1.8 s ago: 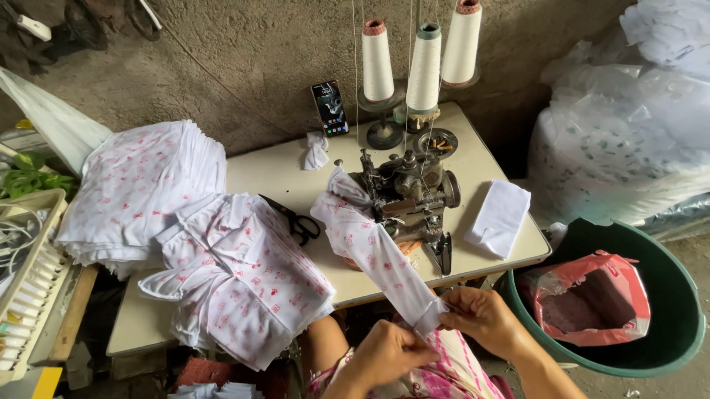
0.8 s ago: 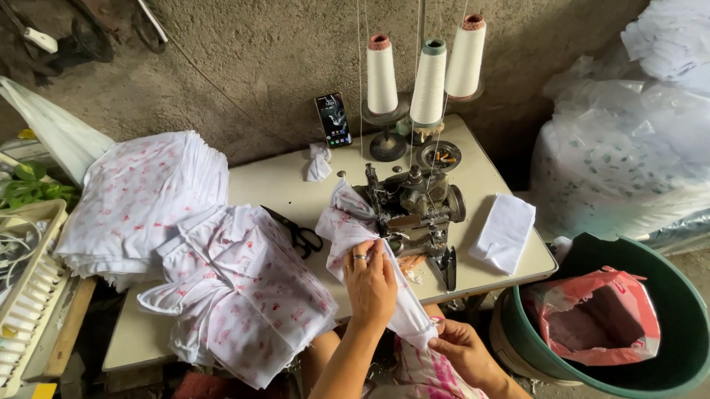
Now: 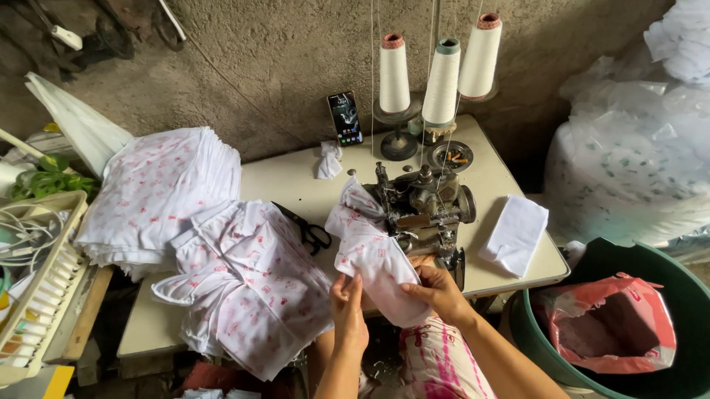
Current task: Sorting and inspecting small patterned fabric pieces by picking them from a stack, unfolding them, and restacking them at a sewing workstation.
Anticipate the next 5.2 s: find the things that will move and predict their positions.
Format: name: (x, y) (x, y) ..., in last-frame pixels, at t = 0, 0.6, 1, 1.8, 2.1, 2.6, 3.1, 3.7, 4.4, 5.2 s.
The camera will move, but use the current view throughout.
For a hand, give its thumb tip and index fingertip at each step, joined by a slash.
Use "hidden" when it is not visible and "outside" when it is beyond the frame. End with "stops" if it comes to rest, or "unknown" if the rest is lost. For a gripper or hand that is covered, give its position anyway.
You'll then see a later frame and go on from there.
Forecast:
white baby pants with pink print: (375, 257) (371, 236) (381, 249) (379, 256) (374, 256) (369, 234) (369, 237) (366, 223) (362, 217) (368, 236)
left hand: (357, 277)/(347, 276) (391, 252)/(387, 242) (381, 248)/(381, 242) (364, 261)/(345, 259) (353, 266)/(344, 273) (398, 253)/(392, 238) (406, 252)/(397, 233) (403, 260)/(399, 245) (399, 252)/(398, 239) (399, 279)/(397, 273)
right hand: (404, 286)/(403, 286) (413, 292)/(416, 291) (414, 298)/(414, 296) (415, 305)/(406, 296) (416, 304)/(415, 311) (413, 305)/(417, 300) (432, 306)/(433, 309) (402, 296)/(404, 292) (400, 268)/(410, 263) (413, 284)/(416, 268)

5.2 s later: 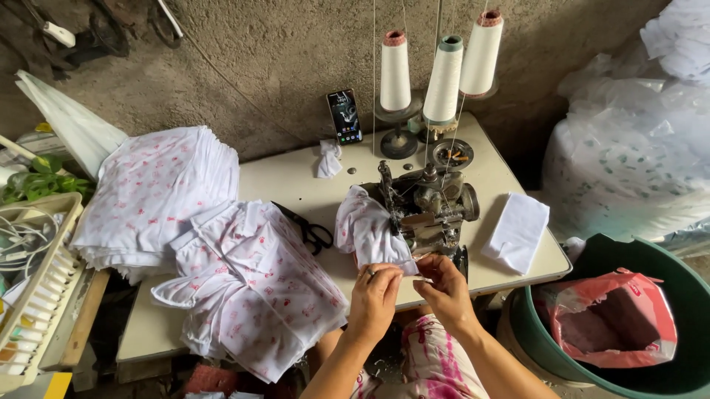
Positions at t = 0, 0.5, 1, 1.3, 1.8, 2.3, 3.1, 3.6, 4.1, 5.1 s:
white baby pants with pink print: (371, 235) (370, 233) (370, 235) (368, 232) (370, 240) (382, 249) (365, 221) (343, 236) (406, 307) (424, 307)
left hand: (403, 278)/(401, 272) (394, 268)/(394, 265) (402, 280)/(403, 280) (403, 282)/(407, 279) (370, 265)/(377, 264) (377, 229)/(376, 216) (346, 185)/(350, 190) (322, 224)/(319, 224) (405, 325)/(399, 313) (326, 352)/(331, 340)
right hand: (417, 282)/(419, 266) (410, 271)/(417, 260) (411, 280)/(416, 269) (411, 282)/(414, 269) (408, 280)/(414, 279) (405, 285)/(411, 284) (393, 253)/(390, 242) (394, 268)/(401, 252) (413, 258)/(413, 266) (492, 258)/(487, 251)

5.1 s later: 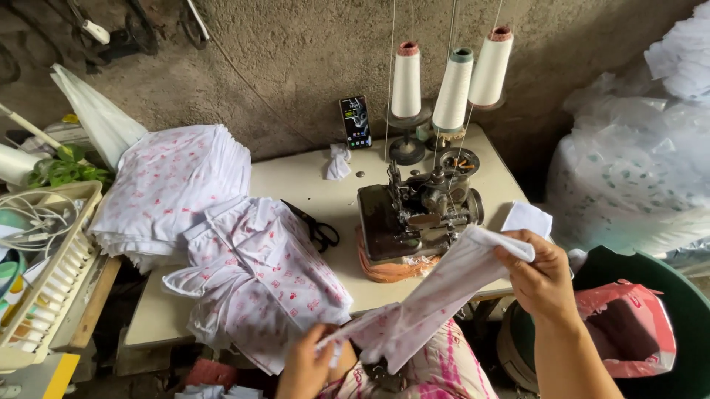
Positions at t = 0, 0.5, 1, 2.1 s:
white baby pants with pink print: (433, 299) (456, 366) (380, 383) (261, 285)
right hand: (500, 251)/(496, 245) (479, 313)/(427, 290) (420, 335)/(415, 341) (326, 285)/(326, 257)

